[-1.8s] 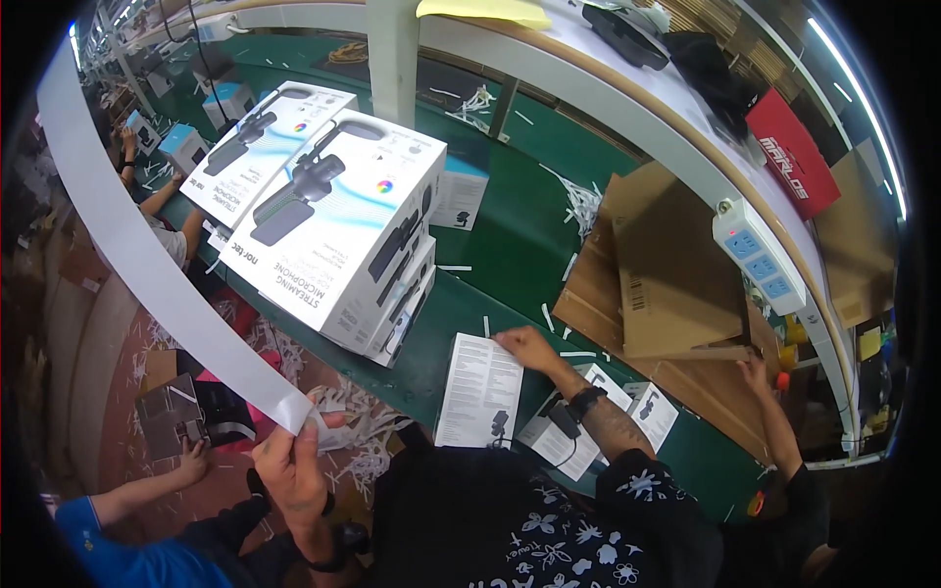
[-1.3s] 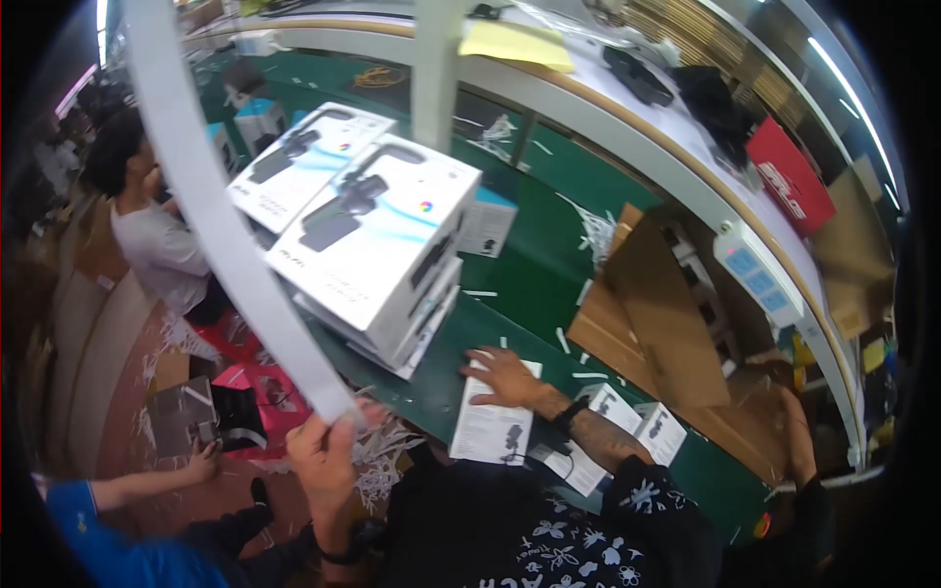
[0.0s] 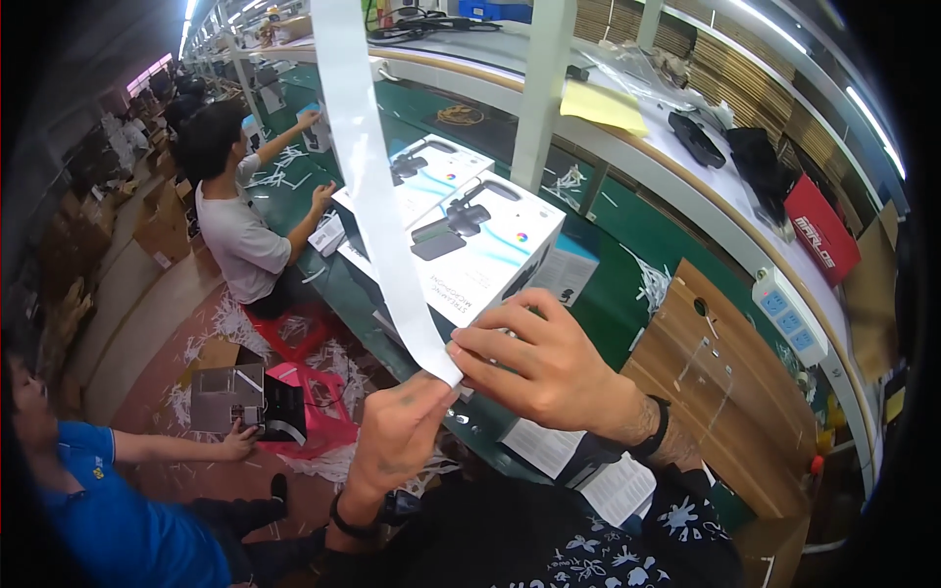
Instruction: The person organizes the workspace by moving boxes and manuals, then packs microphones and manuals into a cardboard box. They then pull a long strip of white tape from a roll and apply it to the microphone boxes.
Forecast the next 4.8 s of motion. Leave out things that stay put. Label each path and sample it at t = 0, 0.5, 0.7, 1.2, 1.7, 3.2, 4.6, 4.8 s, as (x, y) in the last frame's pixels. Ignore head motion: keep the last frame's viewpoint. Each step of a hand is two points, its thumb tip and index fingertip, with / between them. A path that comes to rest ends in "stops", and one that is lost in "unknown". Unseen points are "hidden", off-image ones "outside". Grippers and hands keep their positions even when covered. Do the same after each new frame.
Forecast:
long white sticker backing strip: (373, 198) (391, 162) (396, 165) (303, 216) (284, 242) (326, 221) (410, 211) (362, 238)
white and teal microphone box: (544, 444) (544, 444) (544, 444) (544, 444) (554, 422) (631, 466) stops
white and teal microphone box: (568, 270) (568, 270) (568, 270) (568, 270) (568, 270) (591, 283) (556, 445) (556, 445)
left hand: (446, 397)/(456, 384) (451, 410)/(464, 393) (463, 406)/(472, 394) (403, 413)/(415, 402) (401, 417)/(411, 400) (437, 416)/(438, 413) (479, 405)/(486, 391) (440, 411)/(454, 395)
right hand: (485, 377)/(467, 353) (500, 383)/(479, 364) (502, 382)/(483, 367) (599, 354)/(598, 347) (591, 386)/(587, 391) (603, 297)/(603, 243) (514, 384)/(492, 369) (580, 347)/(574, 330)

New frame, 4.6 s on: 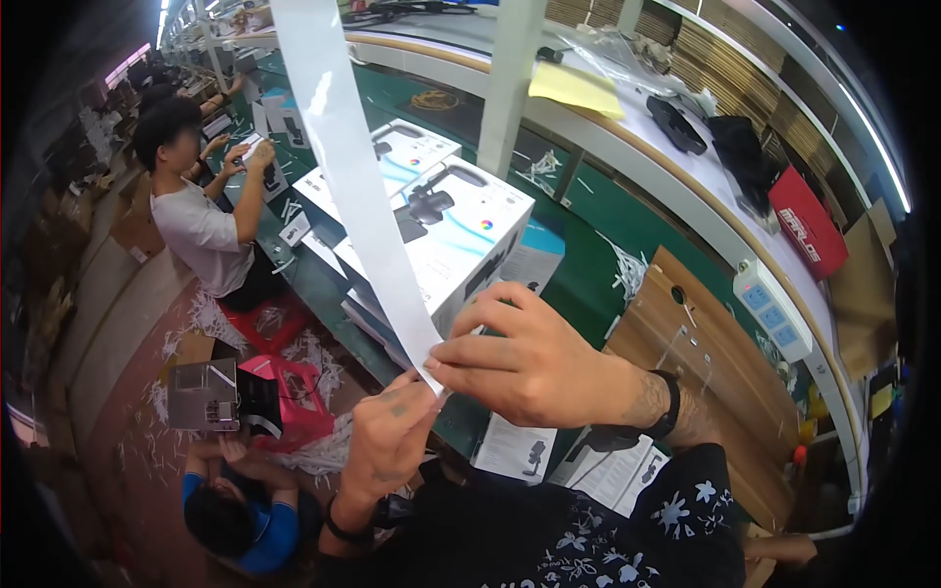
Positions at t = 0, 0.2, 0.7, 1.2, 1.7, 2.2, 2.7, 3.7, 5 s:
long white sticker backing strip: (356, 198) (311, 228) (260, 240) (290, 241) (326, 244) (334, 242) (372, 169) (423, 201) (324, 254)
white and teal microphone box: (516, 445) (516, 445) (519, 425) (519, 425) (525, 414) (522, 431) (521, 428) (486, 457) (519, 424)
left hand: (436, 402)/(442, 387) (398, 407)/(412, 390) (382, 409)/(391, 393) (385, 412)/(392, 390) (369, 423)/(379, 403) (374, 414)/(392, 391) (404, 361)/(430, 343) (450, 405)/(471, 382) (399, 413)/(405, 393)
right hand: (470, 381)/(444, 366) (545, 338)/(537, 321) (541, 381)/(539, 379) (513, 401)/(531, 382) (547, 397)/(584, 373) (510, 435)/(531, 403) (500, 413)/(526, 383) (498, 381)/(475, 373) (530, 377)/(526, 375)

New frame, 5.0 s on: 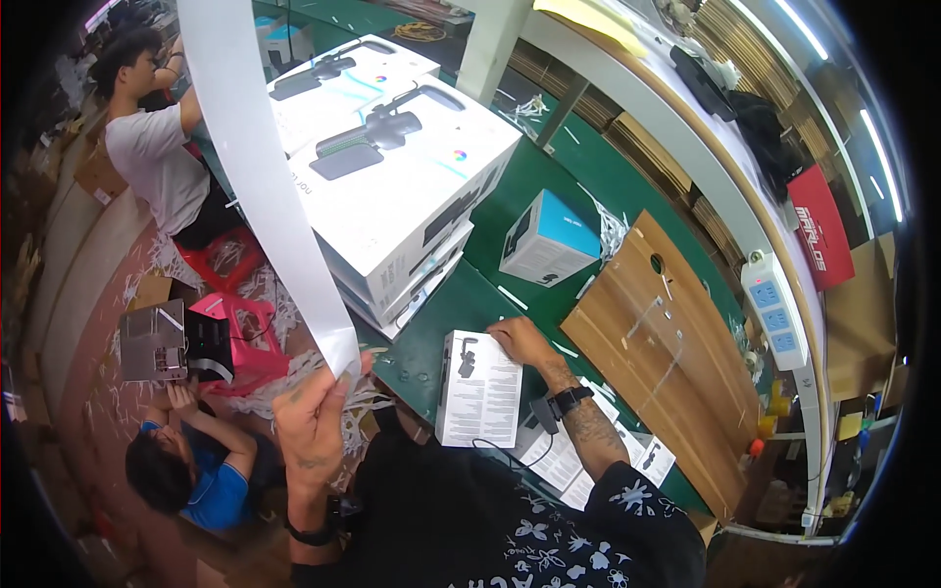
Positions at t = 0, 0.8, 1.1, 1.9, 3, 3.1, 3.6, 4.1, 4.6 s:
long white sticker backing strip: (262, 184) (204, 173) (204, 164) (166, 163) (315, 104) (315, 94) (315, 112) (190, 205) (199, 200)
white and teal microphone box: (479, 390) (479, 394) (546, 411) (584, 415) stops
white and teal microphone box: (547, 240) (547, 240) (547, 240) (538, 316) (490, 440) (490, 440) (490, 440) (494, 395) (493, 395)
left hand: (341, 380)/(349, 356) (336, 374)/(343, 354) (336, 348)/(345, 334) (331, 377)/(338, 359) (371, 341)/(385, 316) (376, 350)/(386, 324) (400, 364)/(409, 353) (326, 359)/(336, 347) (338, 357)/(345, 348)
right hand: (494, 334)/(490, 331) (444, 378)/(482, 336) (521, 386)/(564, 359) (544, 320)/(534, 259) (428, 353)/(423, 313) (410, 348)/(401, 307) (444, 352)/(415, 317) (521, 343)/(521, 335) (512, 353)/(511, 347)

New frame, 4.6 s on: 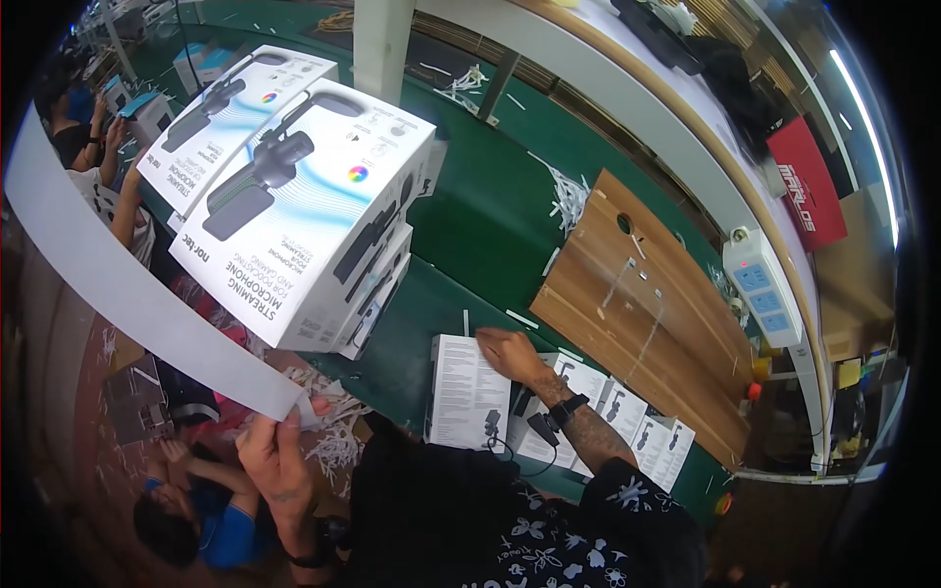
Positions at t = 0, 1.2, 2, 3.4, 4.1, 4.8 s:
long white sticker backing strip: (118, 287) (178, 251) (157, 205) (101, 235) (97, 259) (181, 305)
white and teal microphone box: (470, 392) (462, 373) (456, 413) (466, 393) (464, 389) (522, 386)
left hand: (290, 410)/(294, 398) (275, 446)/(261, 393) (278, 411)/(303, 383) (280, 418)/(286, 395) (278, 414)/(279, 386) (279, 381)/(279, 357)
right hand: (483, 347)/(481, 341) (443, 401)/(455, 352) (433, 339)/(453, 300) (485, 330)/(485, 326) (468, 364)/(476, 339) (471, 389)/(499, 342)

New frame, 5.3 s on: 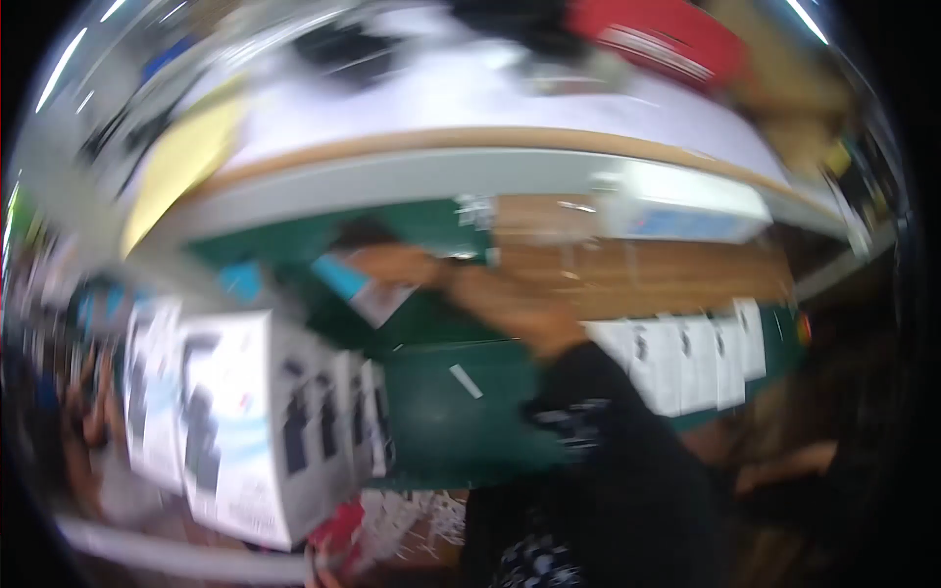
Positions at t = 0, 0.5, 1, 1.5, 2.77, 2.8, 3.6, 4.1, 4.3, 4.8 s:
long white sticker backing strip: (176, 556) (185, 579) outside (189, 532) outside outside (194, 582) (181, 551) (199, 530) (147, 526)
white and teal microphone box: (365, 284) (449, 389) (486, 444) (483, 493) (486, 445) (488, 445) (485, 443) (469, 416) (486, 435) (479, 571)
left hand: (321, 557)/(314, 542) (291, 573)/(275, 556) outside/(318, 577) outside/(350, 569) outside outside/(351, 586) (352, 587)/(335, 561) outside/(351, 573) outside/(346, 574) outside/(327, 578)
right hand: (358, 309)/(345, 272) (419, 392)/(383, 340) (427, 396)/(440, 397) (416, 453)/(405, 443) (477, 373)/(470, 368) (479, 375)/(473, 371) (456, 441)/(451, 387) (464, 408)/(460, 349) (478, 430)/(495, 376) outside

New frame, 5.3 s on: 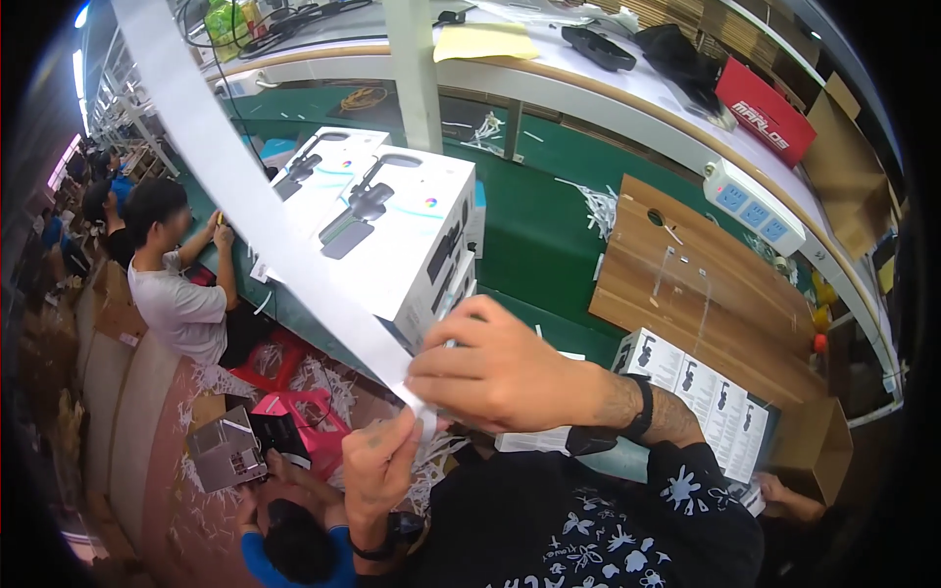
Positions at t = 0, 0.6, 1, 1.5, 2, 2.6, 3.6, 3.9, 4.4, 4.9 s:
long white sticker backing strip: (253, 213) (228, 300) (227, 309) (255, 322) (194, 341) (285, 234) (339, 188) (328, 198) (232, 284) (242, 276)
white and teal microphone box: (537, 429) (542, 407) (541, 409) (566, 370) (629, 391) stops
white and teal microphone box: (473, 213) (473, 213) (473, 213) (473, 213) (473, 213) (566, 281) (488, 426) (488, 426) (528, 389) (526, 389)
left hand: (413, 424)/(414, 420) (358, 428)/(364, 416) (363, 420)/(368, 405) (361, 401)/(364, 381) (354, 418)/(355, 405) (394, 399)/(391, 372) (444, 411)/(446, 388) (452, 417)/(459, 396) (380, 433)/(380, 418) (391, 414)/(391, 404)
right hand: (453, 403)/(425, 386) (556, 349)/(557, 354) (537, 389)/(555, 355) (527, 378)/(555, 330) (548, 321)/(571, 263) (587, 270)/(581, 244) (466, 391)/(439, 380) (501, 364)/(476, 361) (560, 337)/(560, 338) (538, 366)/(549, 346)

